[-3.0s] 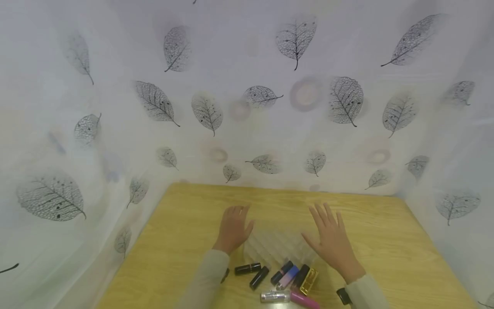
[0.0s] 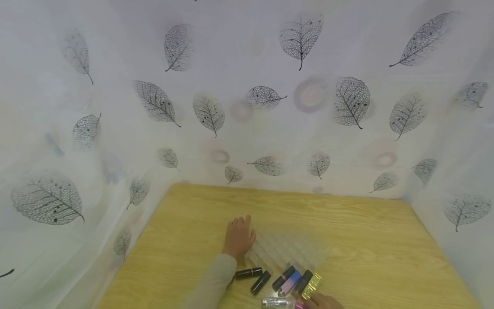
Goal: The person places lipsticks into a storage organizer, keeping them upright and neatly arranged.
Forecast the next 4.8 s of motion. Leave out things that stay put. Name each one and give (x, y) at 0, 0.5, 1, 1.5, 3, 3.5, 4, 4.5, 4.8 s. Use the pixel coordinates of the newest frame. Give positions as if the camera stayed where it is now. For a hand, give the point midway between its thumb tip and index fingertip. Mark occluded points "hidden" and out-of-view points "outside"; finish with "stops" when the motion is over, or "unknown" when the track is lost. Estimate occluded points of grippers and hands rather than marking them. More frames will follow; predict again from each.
pink lipstick: (302, 306) (302, 306) (302, 307) (306, 306) (325, 236) (321, 238) (319, 237) (319, 239) (317, 242)

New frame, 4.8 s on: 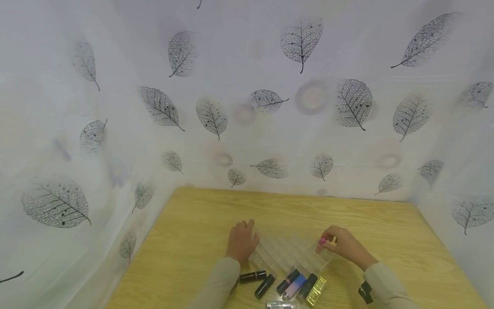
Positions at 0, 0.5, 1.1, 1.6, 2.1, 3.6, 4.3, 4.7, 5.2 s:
gold and black square lipstick: (316, 291) (316, 291) (316, 291) (316, 291) (313, 296) (314, 298) (315, 297) (314, 289) (315, 266)
right hand: (322, 244) (322, 243) (321, 256) (312, 288) (307, 300) (310, 303) (310, 301) (315, 294) (318, 270)

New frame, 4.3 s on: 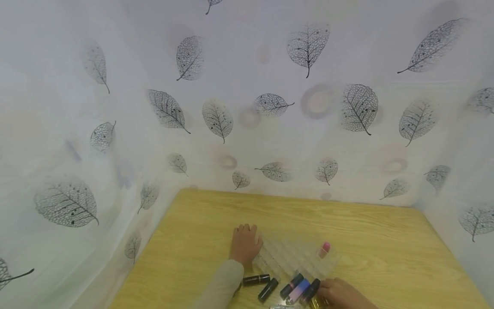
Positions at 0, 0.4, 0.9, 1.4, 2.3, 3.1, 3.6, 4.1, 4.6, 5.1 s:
gold and black square lipstick: (319, 301) (318, 294) (320, 270) (313, 254) (311, 236) (309, 238) (306, 238) (308, 238) (307, 238) (312, 240)
left hand: (257, 234) (257, 234) (257, 234) (257, 234) (257, 235) (284, 234) (306, 248) (299, 242) (308, 238) (316, 241)
right hand: (314, 305) (319, 298) (323, 274) (315, 258) (310, 239) (308, 240) (305, 240) (312, 240) (310, 247) (309, 249)

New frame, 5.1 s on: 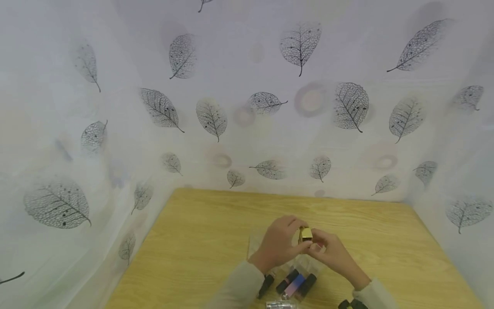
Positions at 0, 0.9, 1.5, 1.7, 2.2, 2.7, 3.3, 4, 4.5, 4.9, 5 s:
gold and black square lipstick: (306, 236) (323, 238) (325, 239) (328, 242) (330, 246) stops
left hand: (310, 236) (259, 218) (258, 224) stops
right hand: (303, 245) (320, 244) (323, 245) (324, 248) (326, 252) (328, 251) stops

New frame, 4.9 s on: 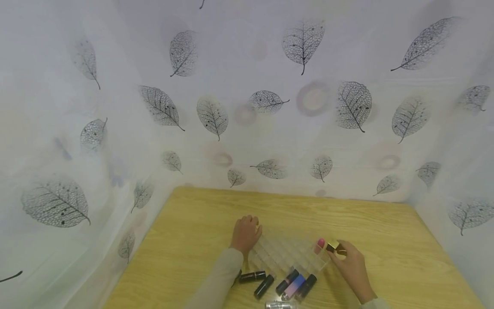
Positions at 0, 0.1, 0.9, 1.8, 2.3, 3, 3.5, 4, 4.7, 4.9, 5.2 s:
black round lipstick: (307, 286) (307, 286) (307, 286) (307, 286) (307, 286) (307, 286) (307, 286) (300, 294) stops
right hand: (332, 249) (332, 249) (332, 250) (331, 249) (333, 248) (322, 258) (303, 279) (292, 298) (294, 297) (295, 300) (297, 303)

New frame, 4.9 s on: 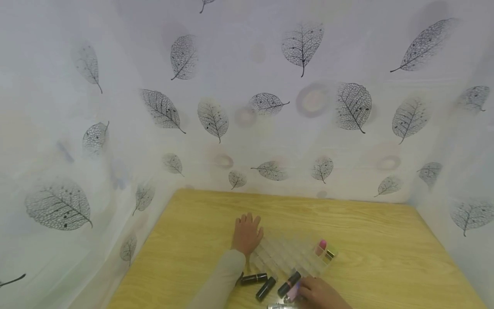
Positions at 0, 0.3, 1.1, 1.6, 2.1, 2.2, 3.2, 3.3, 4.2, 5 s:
black round lipstick: (301, 298) (302, 299) (305, 300) (308, 299) (311, 295) (312, 294) (315, 254) (314, 251) (315, 233) (316, 230)
right hand: (297, 302) (298, 305) (300, 305) (303, 303) (305, 300) (305, 299) (312, 256) (310, 253) (312, 236) (315, 228)

